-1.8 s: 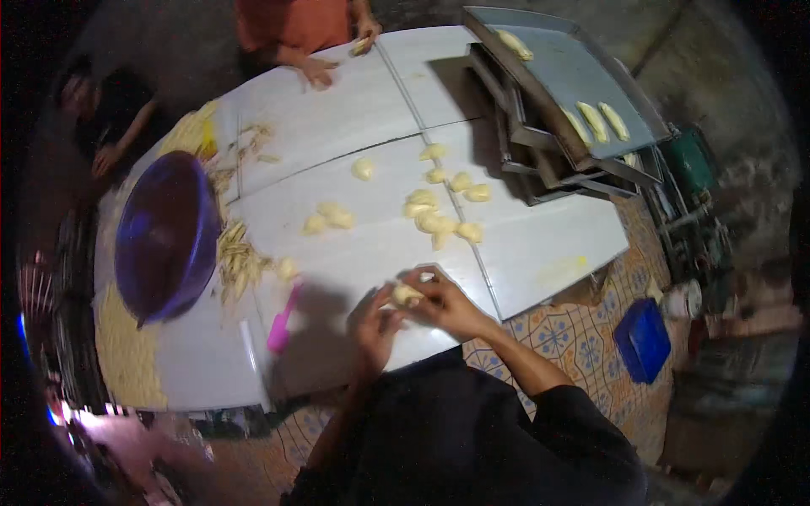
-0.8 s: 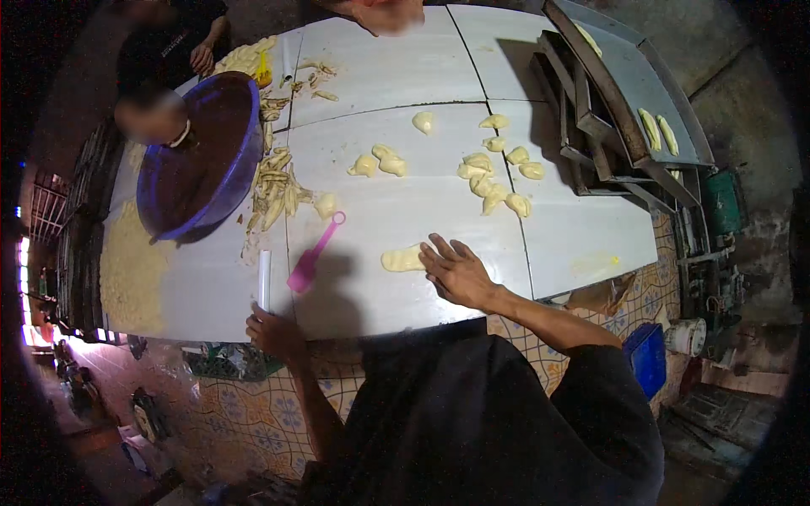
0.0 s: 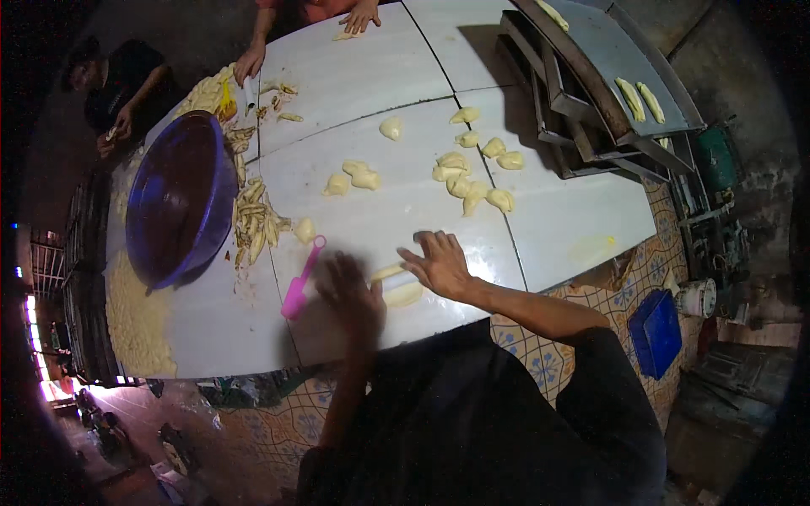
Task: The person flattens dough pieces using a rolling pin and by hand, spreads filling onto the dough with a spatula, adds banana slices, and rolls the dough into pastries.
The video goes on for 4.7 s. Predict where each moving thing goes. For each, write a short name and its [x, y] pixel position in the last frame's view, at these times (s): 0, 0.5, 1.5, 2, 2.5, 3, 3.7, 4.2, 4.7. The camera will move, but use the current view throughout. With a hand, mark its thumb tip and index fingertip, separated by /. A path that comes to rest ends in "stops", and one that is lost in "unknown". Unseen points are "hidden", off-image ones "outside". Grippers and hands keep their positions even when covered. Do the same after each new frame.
white rolling pin: [395, 281] [362, 256] [283, 340] [295, 342] [271, 340] [274, 339] [266, 344] [258, 337] [258, 337]
pink spatula: [301, 281] [301, 281] [211, 212] [215, 211] [415, 276] [339, 284] [268, 297] stops
pale dough piece: [399, 288] [392, 279] [392, 279] [392, 279] [392, 279] [392, 279] [392, 279] [390, 276] [387, 269]
banana slice: hidden hidden hidden hidden hidden hidden [284, 234] [388, 271] hidden
left hand: [371, 277]/[351, 254] [394, 256]/[389, 247] [298, 333]/[284, 325] [303, 335]/[285, 329] [279, 332]/[256, 324] [281, 333]/[261, 322] [276, 327]/[261, 321] [384, 276]/[380, 270] [378, 275]/[380, 272]
right hand: [408, 265]/[401, 246] [340, 212]/[332, 200] [222, 203]/[223, 201] [223, 191]/[226, 199] [435, 286]/[404, 272] [346, 289]/[336, 276] [299, 232]/[294, 228] [403, 273]/[390, 269] [409, 262]/[399, 258]

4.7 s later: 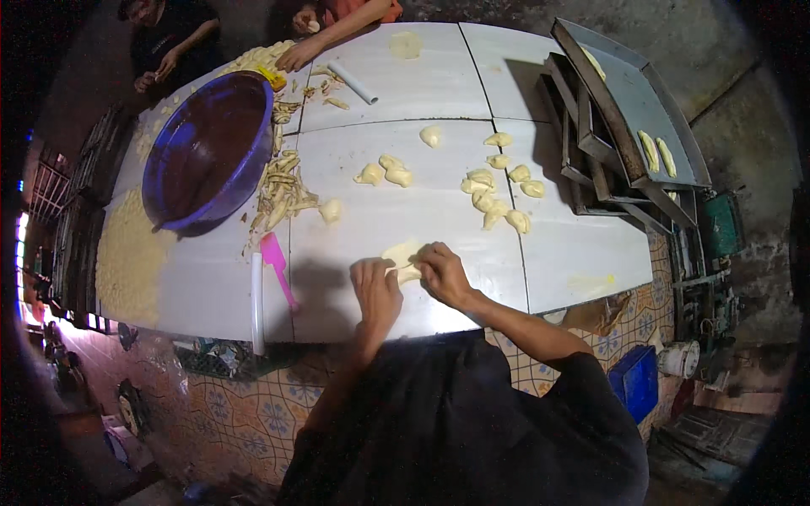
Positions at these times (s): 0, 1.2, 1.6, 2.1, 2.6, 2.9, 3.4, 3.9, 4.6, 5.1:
white rolling pin: [257, 304] [257, 304] [257, 304] [257, 304] [257, 304] [257, 304] [250, 302] [405, 280] [375, 228] [258, 326]
pale dough piece: [404, 263] [403, 244] [415, 315] stops
pale dough piece: [330, 210] [330, 210] [330, 210] [338, 230] [402, 257] [403, 255] [399, 259] [400, 253] stops
left hand: [392, 269]/[394, 266] [394, 258]/[390, 232] [394, 320]/[400, 308] [336, 280]/[333, 266] [382, 261]/[365, 237] [428, 293]/[401, 249] [256, 322]/[236, 315] [376, 292]/[372, 277] [400, 233]/[399, 200] [273, 332]/[251, 319]
right hand: [424, 263]/[415, 257] [413, 251]/[410, 232] [433, 320]/[412, 306] [334, 238]/[331, 224] [423, 262]/[424, 236] [420, 284]/[413, 257] [427, 274]/[421, 247] [436, 283]/[433, 265] [405, 188]/[407, 173] [281, 268]/[283, 245]

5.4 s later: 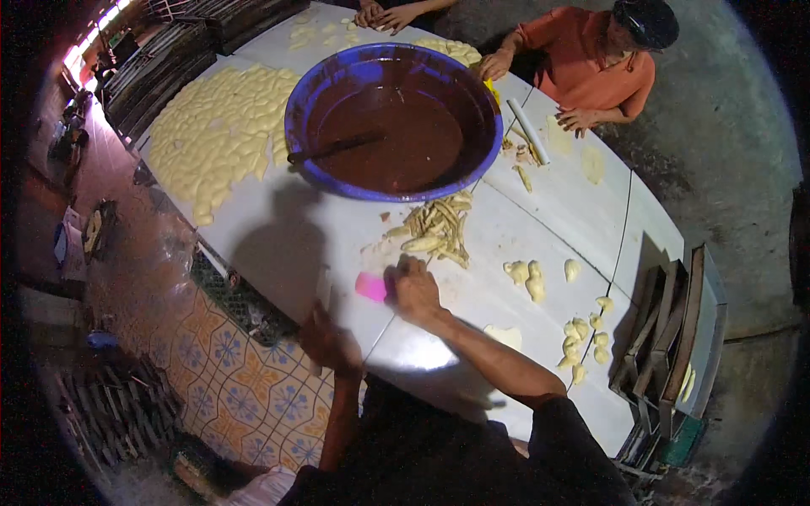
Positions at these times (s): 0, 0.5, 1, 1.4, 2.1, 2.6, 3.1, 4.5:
white rolling pin: [321, 314] [322, 318] [317, 320] [310, 314] [322, 308] [324, 318] [374, 296] [374, 296]
pink spatula: [383, 290] [414, 163] [419, 178] [494, 306] [499, 360] [389, 297] stops
pale dough piece: [502, 339] [502, 339] [502, 339] [502, 339] [502, 339] [502, 339] [499, 348] [494, 322]
banana slice: hidden hidden hidden hidden hidden [451, 256] [499, 349] hidden
left hand: [329, 326]/[314, 301] [338, 323]/[317, 311] [322, 323]/[309, 307] [313, 318]/[303, 300] [323, 310]/[314, 285] [333, 310]/[325, 281] [478, 354]/[493, 340] [484, 316]/[494, 287]
right hand: [392, 284]/[397, 270] [427, 166]/[416, 158] [413, 174]/[407, 175] [508, 311]/[486, 303] [503, 368]/[499, 357] [456, 261]/[455, 250] [509, 355]/[512, 344] [522, 318]/[529, 303]

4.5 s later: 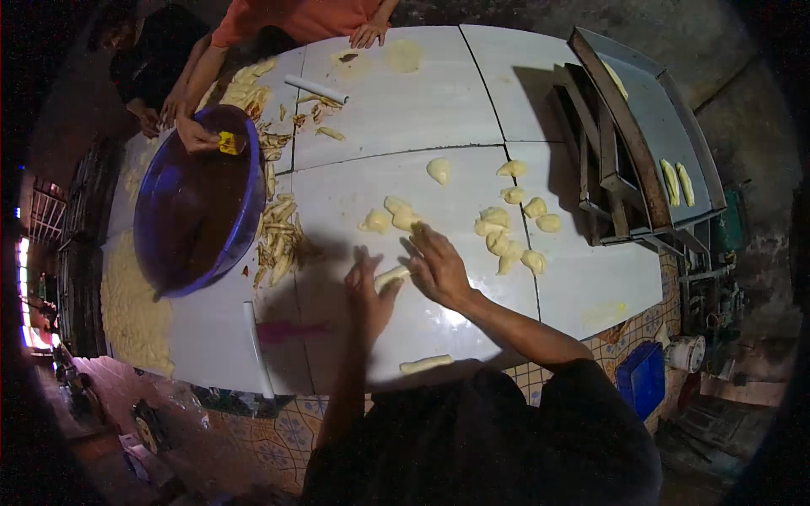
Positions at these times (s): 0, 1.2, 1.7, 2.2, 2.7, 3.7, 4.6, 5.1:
pale dough piece: [427, 364] [487, 321] [692, 179] stops
pale dough piece: [392, 277] [492, 313] [698, 178] stops
pale dough piece: [406, 220] [406, 220] [406, 220] [406, 220] [406, 220] [396, 215] [414, 319] [414, 313]
left hand: [387, 275]/[371, 246] [366, 314]/[356, 284] [413, 299]/[411, 283] [374, 323]/[369, 306] [354, 348]/[345, 331] [390, 231]/[386, 192] [394, 325]/[380, 308] [404, 329]/[366, 298]
right hand: [413, 255]/[410, 236] [502, 293]/[472, 296] [702, 181]/[709, 173] [589, 308]/[611, 299] [414, 321]/[414, 289] [394, 219]/[404, 204] [431, 321]/[428, 302] [441, 329]/[432, 308]

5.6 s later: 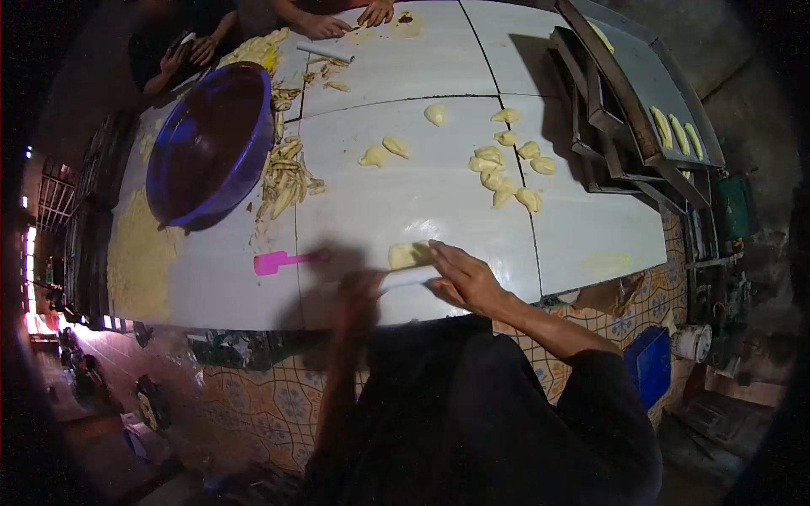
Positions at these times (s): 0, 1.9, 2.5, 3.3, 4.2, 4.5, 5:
white rolling pin: [402, 278] [270, 321] [273, 325] [251, 312] [264, 320] [260, 314] [255, 315]
pink spatula: [286, 261] [237, 245] [223, 181] [437, 265] [301, 267] stops
left hand: [376, 287]/[377, 272] [286, 302]/[259, 288] [275, 305]/[272, 302] [257, 295]/[244, 278] [265, 303]/[249, 292] [259, 297]/[246, 284] [253, 297]/[239, 282]
right hand: [435, 278]/[429, 247] [266, 230]/[248, 224] [234, 179]/[239, 176] [448, 280]/[433, 258] [349, 238]/[343, 231] [429, 261]/[421, 250] [455, 274]/[452, 269]

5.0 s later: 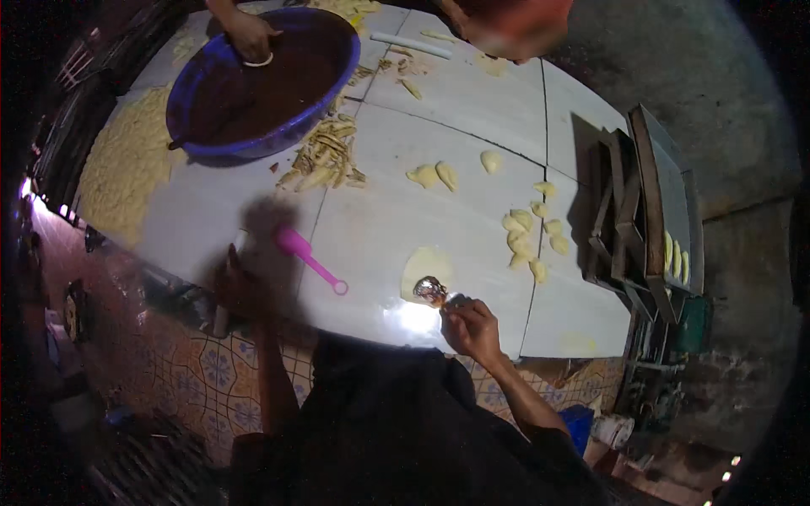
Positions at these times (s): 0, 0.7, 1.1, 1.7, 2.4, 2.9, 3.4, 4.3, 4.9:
white rolling pin: [230, 283] [244, 292] [248, 286] [248, 286] [248, 286] [287, 299] [335, 313] [250, 230] [261, 243]
pale dough piece: [427, 276] [427, 276] [427, 276] [429, 279] [430, 271] [435, 243] [432, 238] [427, 311] [445, 317]
banana slice: hidden [341, 174] [410, 245] [429, 286] hidden hidden hidden hidden hidden
left hand: [237, 265]/[228, 244] [252, 278]/[242, 256] [310, 262]/[302, 242] [417, 301]/[424, 291] [414, 286]/[415, 262] [426, 237]/[420, 202] [341, 333]/[318, 290] [262, 231]/[245, 211] [424, 331]/[440, 305]
right hand: [454, 315]/[453, 309] [340, 180]/[344, 162] [412, 248]/[416, 239] [436, 307]/[435, 299] [445, 287]/[454, 273] [457, 239]/[462, 223] [439, 257]/[452, 234] [431, 327]/[429, 297] [464, 316]/[464, 292]

